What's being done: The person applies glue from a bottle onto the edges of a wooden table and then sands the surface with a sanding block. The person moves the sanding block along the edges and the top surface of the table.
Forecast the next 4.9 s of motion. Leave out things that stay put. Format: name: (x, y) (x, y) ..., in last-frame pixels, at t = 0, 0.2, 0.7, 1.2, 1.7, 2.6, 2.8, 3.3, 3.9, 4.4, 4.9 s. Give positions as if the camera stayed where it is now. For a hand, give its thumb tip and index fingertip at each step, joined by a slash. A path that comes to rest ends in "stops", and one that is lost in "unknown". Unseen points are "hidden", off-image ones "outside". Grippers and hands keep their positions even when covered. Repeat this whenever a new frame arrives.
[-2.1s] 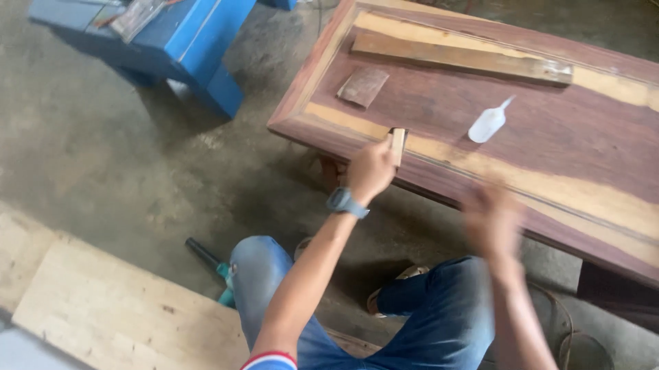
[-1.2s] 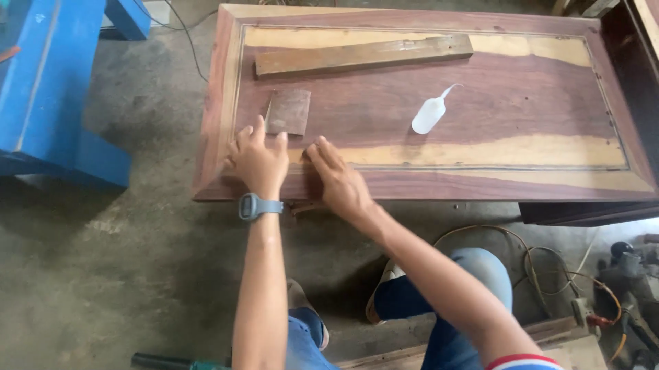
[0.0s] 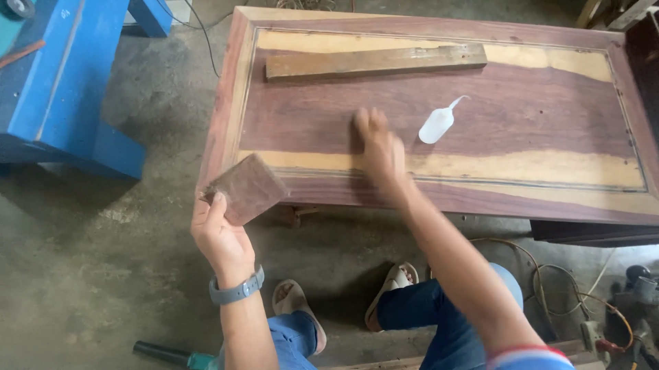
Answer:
small wooden sanding block: (360, 132) (360, 174) (372, 146) (374, 124) (376, 139) (351, 136) (352, 143) (328, 118) (303, 94) (308, 138) (349, 169)
square brown sandpaper pad: (247, 189) (239, 183) (236, 181) (230, 180) (228, 180) (237, 166) (238, 167) (238, 164) (239, 166) (241, 167) (254, 122)
left hand: (219, 183)/(218, 170) (211, 184)/(212, 179) (205, 186)/(205, 183) (199, 186)/(200, 180) (198, 176)/(202, 173) (207, 159)/(206, 163) (208, 158)/(206, 162) (209, 157)/(208, 162) (216, 160)/(203, 151) (260, 179)/(237, 154) (270, 126)/(273, 116)
right hand: (375, 152)/(358, 114) (379, 180)/(359, 146) (379, 143)/(373, 124) (372, 122)/(375, 112) (375, 132)/(378, 118) (351, 136)/(352, 116) (346, 141)/(350, 128) (318, 113)/(333, 121) (302, 108)/(297, 93) (315, 146)/(302, 127) (354, 181)/(345, 167)

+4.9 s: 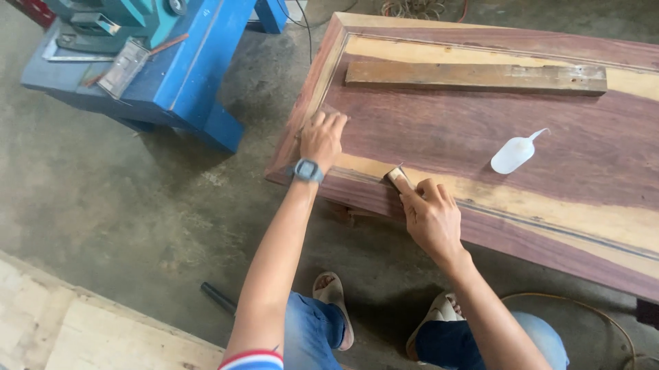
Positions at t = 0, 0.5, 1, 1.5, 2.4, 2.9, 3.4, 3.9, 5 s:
square brown sandpaper pad: (326, 123) (326, 121) (328, 135) (327, 127) (327, 125) (332, 106) (329, 105) (327, 103) (339, 116)
left hand: (340, 129)/(345, 120) (321, 139)/(341, 124) (336, 152)/(348, 128) (333, 140)/(346, 119) (334, 131)/(349, 112) (338, 128)/(354, 104) (336, 121)/(353, 99) (333, 122)/(349, 98) (340, 133)/(359, 112)
right hand: (405, 197)/(399, 182) (405, 198)/(401, 186) (406, 201)/(401, 193) (406, 203)/(400, 191) (406, 203)/(402, 192) (406, 203)/(401, 193) (406, 204)/(400, 194) (409, 206)/(402, 195) (409, 207)/(404, 198)

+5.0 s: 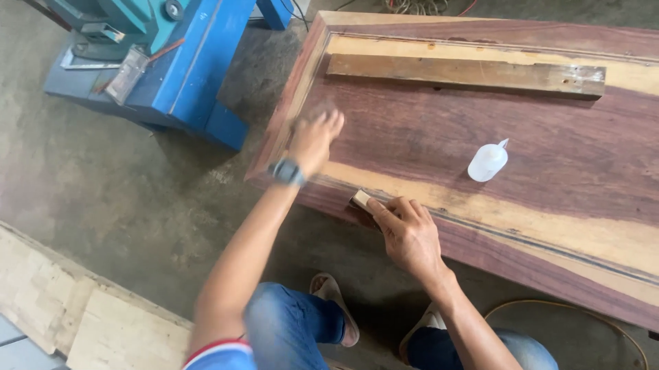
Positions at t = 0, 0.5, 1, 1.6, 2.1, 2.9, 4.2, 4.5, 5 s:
small wooden sanding block: (367, 205) (367, 204) (364, 208) (384, 204) (367, 226) stops
square brown sandpaper pad: (320, 119) (324, 114) (310, 93) (303, 169) (418, 199) (324, 192) (340, 165) (340, 133) (329, 160)
left hand: (322, 137)/(341, 114) (325, 137)/(345, 113) (316, 113)/(331, 88) (297, 186)/(276, 163) (281, 171)/(248, 158) (270, 192)/(265, 192) (259, 178)/(267, 179) stops
right hand: (377, 217)/(372, 208) (377, 218)/(372, 208) (375, 217)/(371, 208) (389, 211)/(400, 186) (406, 189)/(410, 175) (302, 201)/(298, 186) (331, 165)/(318, 152) (319, 137)/(320, 125) (309, 152)/(310, 149)

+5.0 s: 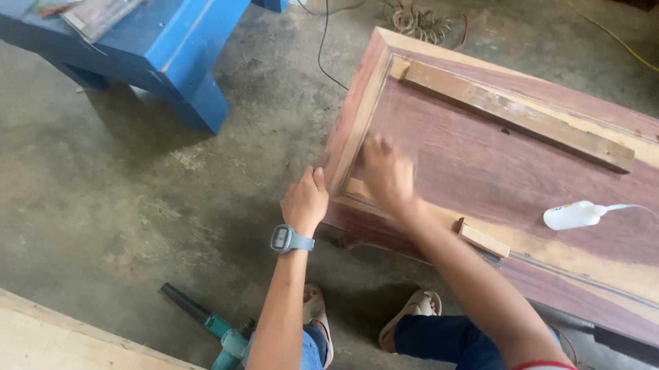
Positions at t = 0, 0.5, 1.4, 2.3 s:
square brown sandpaper pad: (393, 161) (392, 157) (397, 139) (407, 130)
right hand: (373, 150)/(371, 146) (372, 148)/(367, 139) (380, 135)/(378, 124) (395, 134)/(380, 120)

